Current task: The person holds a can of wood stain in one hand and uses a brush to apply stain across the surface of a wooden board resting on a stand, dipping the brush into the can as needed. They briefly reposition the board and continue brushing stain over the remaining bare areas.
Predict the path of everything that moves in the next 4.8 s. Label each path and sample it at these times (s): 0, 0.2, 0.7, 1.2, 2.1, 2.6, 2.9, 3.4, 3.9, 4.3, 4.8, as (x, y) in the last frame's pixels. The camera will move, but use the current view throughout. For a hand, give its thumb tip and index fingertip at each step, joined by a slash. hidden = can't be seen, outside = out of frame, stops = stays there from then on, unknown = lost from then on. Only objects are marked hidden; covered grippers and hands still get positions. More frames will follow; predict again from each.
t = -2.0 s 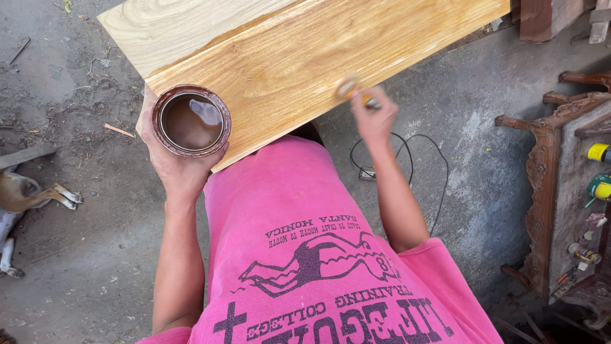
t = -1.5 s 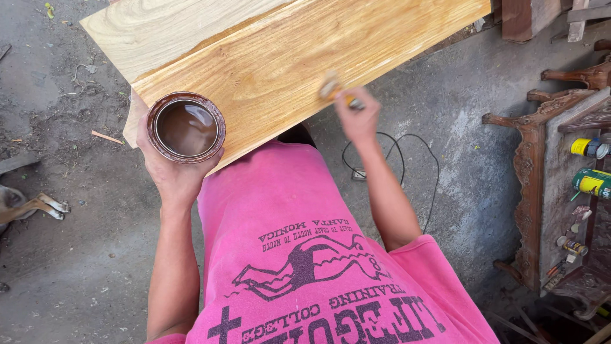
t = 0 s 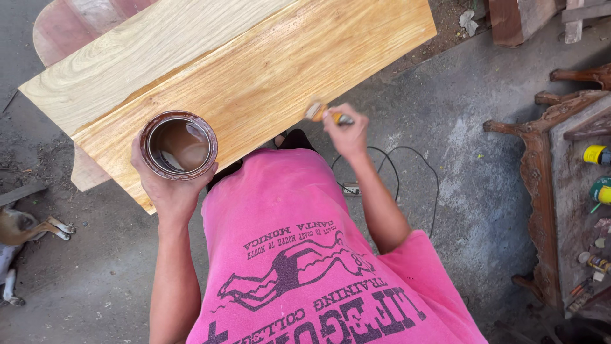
open can of wood stain: (179, 145) (196, 136) (234, 102) (233, 103) (204, 114) (126, 160) (74, 183) (61, 190) (56, 201) (40, 212) (42, 230)
paintbrush with orange handle: (327, 114) (332, 99) (281, 84) (238, 99) (248, 85) (214, 12) (195, 17) (189, 7) outside (67, 56) (42, 50)
left hand: (213, 165)/(140, 134) (228, 155)/(161, 122) (258, 121)/(196, 85) (258, 121)/(196, 89) (233, 127)/(162, 107) (163, 167)/(83, 161) (114, 188)/(32, 183) (102, 197)/(13, 184) (99, 206)/(16, 200) (86, 213)/outside (88, 229)/(2, 234)
right hand: (327, 113)/(329, 113) (337, 102)/(338, 99) (289, 87)/(291, 73) (249, 108)/(243, 95) (253, 80)/(255, 72) (221, 7)/outside (190, 11)/(193, 5) (179, 2)/outside outside (57, 51)/(67, 49) (31, 50)/(53, 53)

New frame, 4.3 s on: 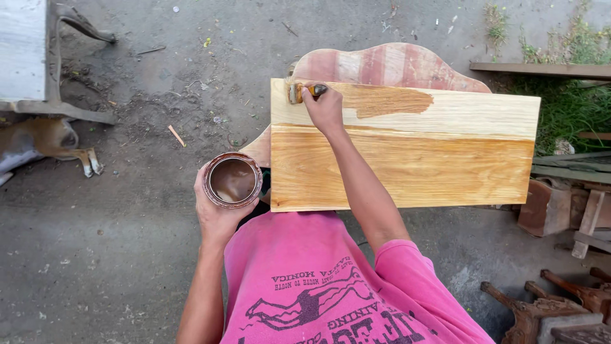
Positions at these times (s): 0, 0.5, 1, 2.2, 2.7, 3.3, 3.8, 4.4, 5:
open can of wood stain: (232, 180) (215, 192) (231, 184) (228, 188) (236, 186) (241, 184) (235, 181) (247, 185) (291, 189)
paintbrush with orange handle: (305, 92) (297, 81) (396, 96) (296, 120) (375, 128) (308, 117) (331, 124) (420, 126) (428, 131)
left hand: (256, 199)/(207, 164) (243, 211)/(191, 179) (254, 203)/(206, 168) (254, 205)/(202, 172) (260, 208)/(213, 168) (262, 207)/(219, 164) (257, 203)/(213, 163) (271, 207)/(226, 167) (312, 210)/(270, 173)
right hand: (306, 87)/(307, 88) (294, 78)/(298, 84) (398, 88)/(398, 98) (300, 128)/(297, 118) (379, 133)/(378, 123) (308, 114)/(310, 113) (327, 121)/(331, 117) (420, 131)/(423, 125) (431, 136)/(430, 128)

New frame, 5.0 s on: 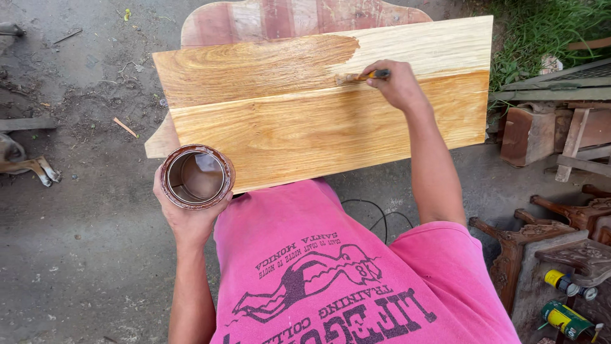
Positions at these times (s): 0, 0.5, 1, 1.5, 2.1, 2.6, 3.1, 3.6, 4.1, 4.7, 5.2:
open can of wood stain: (197, 177) (235, 168) (238, 161) (221, 165) (202, 168) (206, 157) (228, 160) (318, 138) (365, 116) (373, 125) (371, 127)
paintbrush with orange handle: (363, 76) (345, 83) (416, 66) (400, 66) (415, 37) (290, 46) (370, 30) (441, 56) (437, 114) (394, 119) (387, 124)
left hand: (230, 193)/(164, 165) (267, 187)/(206, 153) (265, 182)/(209, 145) (252, 186)/(194, 150) (233, 184)/(173, 156) (237, 175)/(181, 144) (259, 173)/(202, 147) (340, 158)/(294, 125) (369, 139)/(351, 95) (374, 144)/(365, 103) (371, 145)/(363, 106)
right hand: (367, 82)/(365, 72) (346, 91)/(343, 82) (415, 62)/(419, 60) (398, 64)/(399, 63) (411, 21)/(417, 25) (291, 40)/(293, 44) (368, 22)/(369, 25) (446, 55)/(444, 52) (443, 115)/(442, 110) (391, 123)/(393, 115) (384, 128)/(386, 119)

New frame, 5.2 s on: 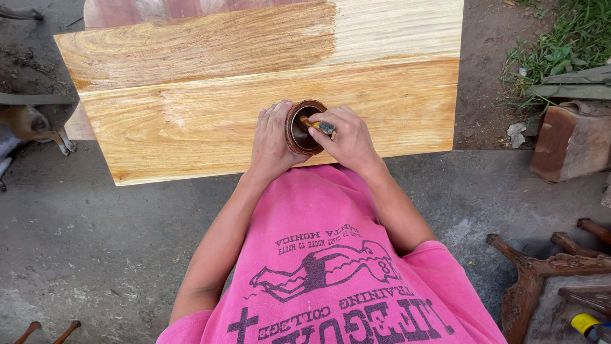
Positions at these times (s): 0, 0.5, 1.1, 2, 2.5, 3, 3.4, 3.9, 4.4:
open can of wood stain: (306, 127) (306, 127) (302, 125) (295, 124) (294, 125) stops
paintbrush with orange handle: (315, 125) (315, 124) (358, 116) (458, 20) (303, 33) (328, 27) outside outside (485, 50)
left hand: (312, 147)/(289, 102) (311, 147)/(287, 102) (312, 145)/(280, 100) (304, 147)/(275, 100) stops
right hand: (311, 130)/(314, 119) (310, 130)/(313, 119) (367, 111)/(366, 108) (454, 9)/(457, 8) (296, 27)/(300, 28) (326, 16)/(329, 19) outside outside (500, 37)/(496, 44)

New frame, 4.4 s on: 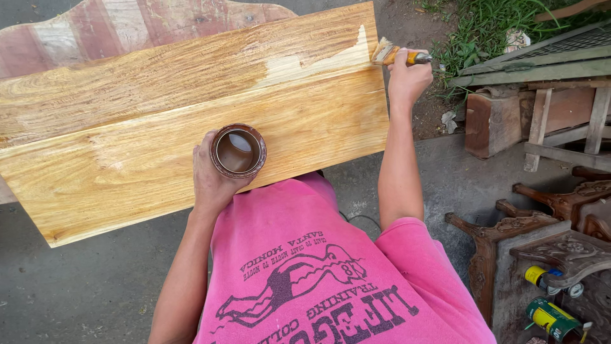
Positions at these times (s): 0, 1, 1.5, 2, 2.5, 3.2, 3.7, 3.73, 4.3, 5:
open can of wood stain: (238, 151) (237, 150) (237, 150) (241, 149) (244, 150) (243, 152) (238, 154) (238, 154) (234, 153) (212, 169)
paintbrush with orange handle: (397, 56) (375, 54) (363, 63) (369, 62) (287, 59) (317, 68) (252, 73) (256, 71) (274, 76) (399, 81)
left hand: (256, 171)/(212, 129) (254, 172)/(214, 130) (254, 171)/(214, 130) (256, 170)/(213, 131) (260, 170)/(214, 133) (260, 170)/(215, 135) (256, 172)/(211, 135) (255, 173)/(211, 135) (253, 172)/(208, 134) (239, 189)/(185, 154)
right hand: (406, 45)/(404, 50) (374, 41)/(373, 49) (367, 52)/(369, 52) (370, 53)/(371, 60) (280, 67)/(280, 55) (319, 72)/(314, 63) (251, 67)/(257, 69) (259, 64)/(264, 67) (270, 75)/(274, 72) (397, 83)/(402, 80)

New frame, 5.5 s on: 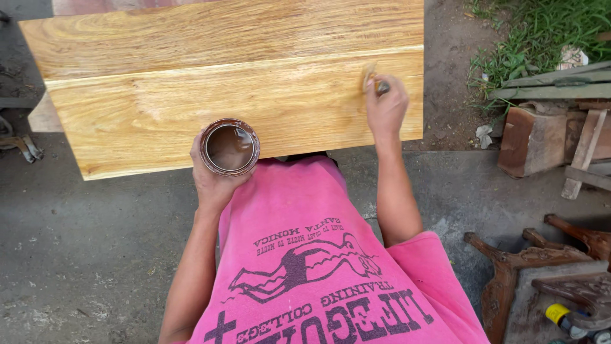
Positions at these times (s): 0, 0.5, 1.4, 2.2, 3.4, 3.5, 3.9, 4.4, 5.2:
open can of wood stain: (229, 147) (211, 188) (232, 237) (227, 280) (251, 247) (251, 238) (247, 220) (170, 197) (162, 246)
paintbrush with orange handle: (375, 83) (322, 144) (412, 183) (389, 199) (251, 274) (255, 269) (255, 224) (177, 198) (167, 243)
left hand: (253, 168)/(202, 132) (238, 206)/(186, 176) (258, 255)/(207, 225) (252, 290)/(200, 272) (272, 265)/(222, 231) (274, 257)/(222, 224) (274, 242)/(216, 207) (209, 216)/(129, 189) (201, 244)/(128, 255)
right hand: (371, 81)/(375, 81) (321, 145)/(324, 139) (425, 185)/(423, 180) (382, 200)/(394, 193) (275, 298)/(257, 304) (279, 294)/(260, 303) (307, 265)/(305, 260) (281, 184)/(279, 166) (256, 135)/(242, 118)

